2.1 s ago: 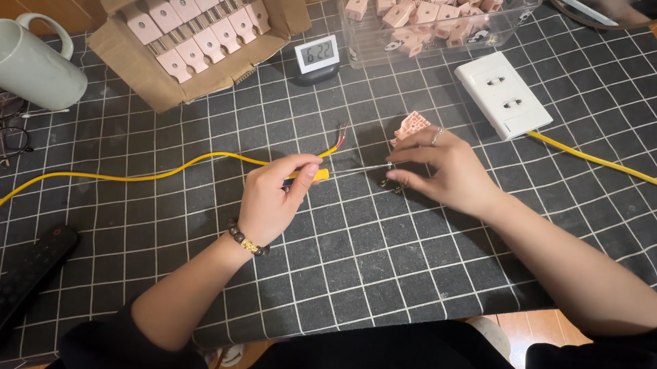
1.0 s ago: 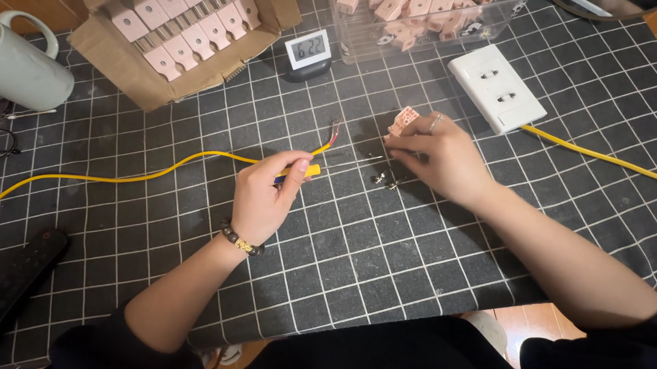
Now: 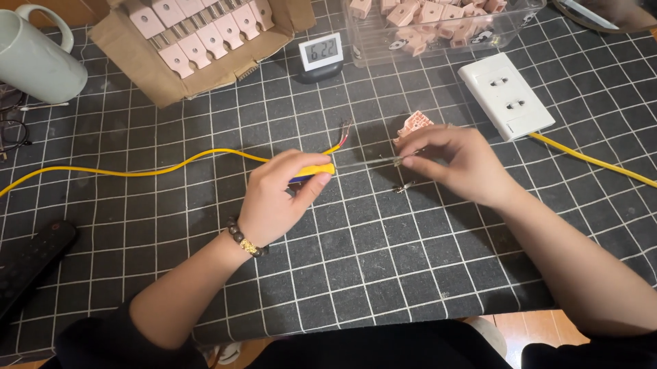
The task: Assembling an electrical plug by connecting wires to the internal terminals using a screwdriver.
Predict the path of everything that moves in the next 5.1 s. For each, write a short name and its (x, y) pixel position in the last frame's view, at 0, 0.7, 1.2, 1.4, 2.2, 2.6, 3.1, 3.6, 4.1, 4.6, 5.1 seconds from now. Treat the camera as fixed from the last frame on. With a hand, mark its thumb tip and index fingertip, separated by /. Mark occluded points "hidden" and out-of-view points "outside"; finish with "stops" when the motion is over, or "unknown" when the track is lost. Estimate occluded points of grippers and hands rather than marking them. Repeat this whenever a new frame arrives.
yellow and blue screwdriver: (326, 169) (332, 174) (331, 176) (333, 179) (331, 179) (332, 179) (330, 171) (315, 162) (319, 169) stops
metal plug prong with terminal: (398, 161) (412, 155) (411, 158) (405, 158) (406, 158) (406, 157) (407, 159) (398, 162) (389, 180) (395, 177) (395, 177)
left hand: (326, 173)/(329, 157) (327, 179)/(337, 173) (326, 180)/(344, 175) (323, 180)/(336, 171) (318, 171)/(330, 173) (321, 177)/(331, 171) (326, 174)/(335, 153) (295, 149)/(313, 157) (304, 158)/(318, 165) stops
right hand: (405, 163)/(398, 155) (419, 153)/(410, 144) (414, 156)/(407, 145) (409, 157)/(405, 147) (407, 156)/(405, 147) (404, 154)/(403, 144) (407, 155)/(403, 146) (401, 159)/(395, 154) (393, 176)/(390, 170) (414, 188)/(409, 179) (404, 182)/(400, 174)

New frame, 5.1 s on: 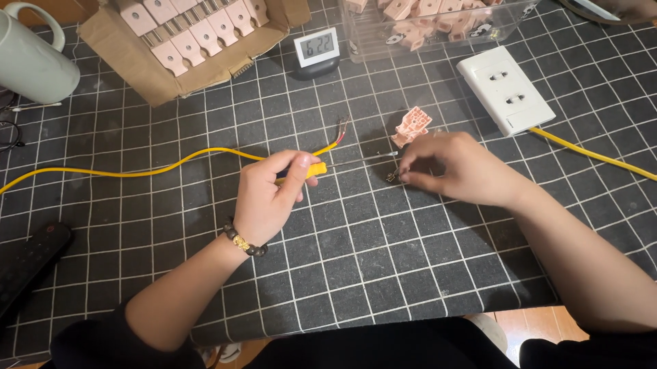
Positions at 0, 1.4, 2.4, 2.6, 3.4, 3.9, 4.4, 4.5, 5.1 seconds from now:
yellow and blue screwdriver: (319, 168) (330, 172) (328, 179) (330, 180) (335, 178) (349, 205) stops
yellow cable with stripped wires: (195, 154) (195, 154) (195, 154) (195, 154) (195, 154) (195, 154) (194, 167) (195, 167) (209, 183)
metal plug prong with terminal: (401, 174) (405, 157) (407, 152) (409, 150) (415, 141) (418, 131) (410, 144) (409, 146) (402, 155)
left hand: (304, 160)/(317, 162) (320, 173)/(333, 158) (327, 179)/(338, 157) (317, 171)/(329, 162) (321, 170)/(328, 163) (335, 180)/(334, 172) (315, 179)/(322, 169) (316, 176)/(328, 164) (336, 194)/(355, 185)
right hand: (402, 181)/(398, 172) (403, 161)/(402, 158) (408, 155)/(405, 151) (407, 156)/(404, 152) (402, 147)/(404, 140) (405, 135)/(410, 127) (402, 146)/(405, 138) (402, 148)/(403, 141) (400, 158)/(396, 151)

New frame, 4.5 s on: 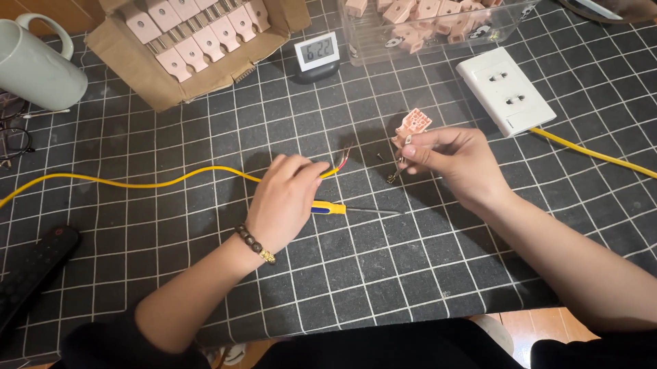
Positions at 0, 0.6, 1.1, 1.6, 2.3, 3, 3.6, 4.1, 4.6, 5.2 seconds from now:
yellow and blue screwdriver: (338, 208) (338, 208) (338, 208) (338, 208) (338, 208) (325, 178) (327, 186) (336, 178) (335, 181) (335, 186)
yellow cable with stripped wires: (196, 171) (209, 187) (209, 181) (211, 179) (224, 195) (222, 204) stops
metal plug prong with terminal: (406, 149) (399, 158) (389, 178) (387, 187) (405, 150) (401, 154) (399, 158) (400, 156) (400, 159) (401, 165)
left hand: (315, 179)/(328, 167) (335, 197)/(354, 187) (337, 202)/(355, 195) (338, 203)/(355, 195) (349, 224)/(351, 198) (323, 181)/(328, 172) (320, 183)/(319, 190) (325, 186)/(336, 178) (324, 190)/(334, 179) (329, 191)/(345, 188)
right hand: (400, 151)/(401, 144) (398, 160)/(395, 153) (391, 177)/(387, 168) (391, 187)/(387, 176) (411, 143)/(401, 145) (403, 150)/(399, 154) (398, 158)/(397, 159) (400, 155)/(399, 156) (400, 156)/(399, 158) (398, 159)/(397, 164)

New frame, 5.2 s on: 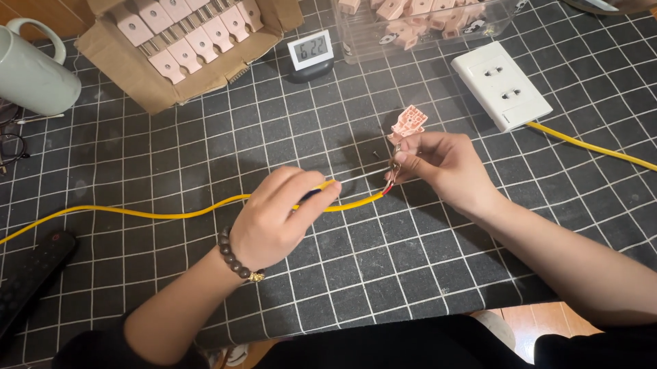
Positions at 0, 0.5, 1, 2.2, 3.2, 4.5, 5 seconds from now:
yellow and blue screwdriver: (326, 186) (319, 164) (325, 219) (326, 219) (320, 209) (324, 219) (325, 219)
yellow cable with stripped wires: (212, 207) (202, 221) (206, 213) (203, 204) (201, 197) (207, 203) (207, 203)
metal plug prong with terminal: (396, 162) (388, 171) (390, 161) (381, 159) (370, 145) (380, 152) (380, 153)
left hand: (324, 190)/(340, 187) (312, 170)/(315, 164) (344, 205)/(337, 198) (343, 205)/(341, 200) (337, 198)/(332, 190) (345, 204)/(342, 201) (345, 206)/(342, 201)
right hand: (393, 157)/(393, 161) (385, 165)/(382, 167) (396, 155)/(387, 160) (387, 173)/(379, 172) (401, 171)/(398, 164) (388, 166)/(387, 158) (387, 167)/(387, 160)

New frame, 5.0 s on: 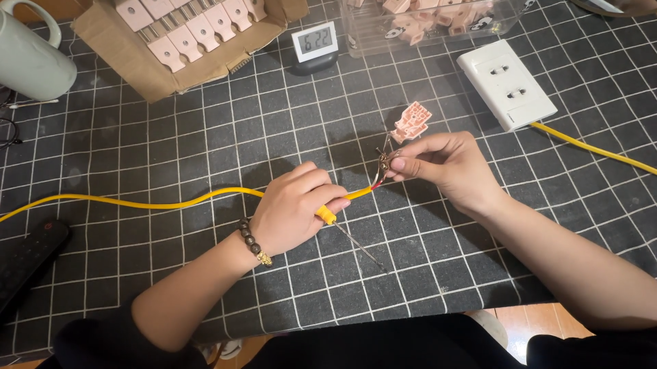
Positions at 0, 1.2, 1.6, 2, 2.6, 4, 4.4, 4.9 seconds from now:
yellow and blue screwdriver: (326, 215) (322, 207) (314, 161) (314, 171) (322, 168) (323, 170) (294, 153) (294, 154)
left hand: (347, 202)/(344, 198) (342, 192)/(337, 184) (317, 167)/(305, 144) (306, 166)/(314, 162) (313, 175)/(325, 172) (320, 175)/(328, 177) (294, 159)/(296, 146) (341, 203)/(349, 195)
right hand: (390, 164)/(390, 157) (399, 157)/(391, 160) (399, 155)/(393, 156) (400, 158)/(394, 156) (399, 158)/(396, 155) (398, 153)/(395, 153) (393, 163)/(388, 164) (396, 157)/(393, 148)

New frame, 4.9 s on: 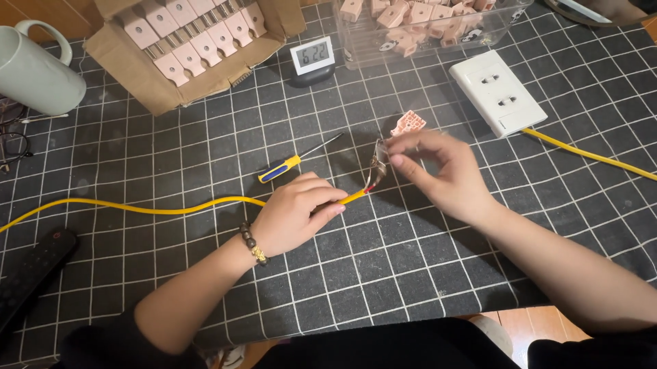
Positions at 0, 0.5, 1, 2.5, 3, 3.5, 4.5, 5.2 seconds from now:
yellow cable with stripped wires: (207, 204) (204, 205) (204, 205) (206, 212) (208, 214) (210, 220) (212, 224) (211, 226)
metal plug prong with terminal: (382, 168) (375, 162) (375, 162) (385, 151) (389, 165) (393, 162) (397, 156) (392, 161)
pink ribbed plug shell half: (410, 123) (397, 132) (395, 134) (391, 165) (385, 171) (386, 173) (387, 166) (383, 171)
left hand: (339, 207)/(347, 200) (338, 206)/(346, 199) (339, 207)/(345, 201) (342, 204)/(364, 191) (337, 207)/(361, 194) (338, 213)/(363, 201) (349, 219)/(367, 203) (352, 221)/(369, 209)
right hand: (390, 162)/(388, 154) (398, 161)/(394, 125) (394, 160)/(398, 121) (380, 179)/(371, 155) (382, 183)/(369, 155) (384, 171)/(370, 160) (390, 161)/(375, 146) (379, 162)/(363, 163)

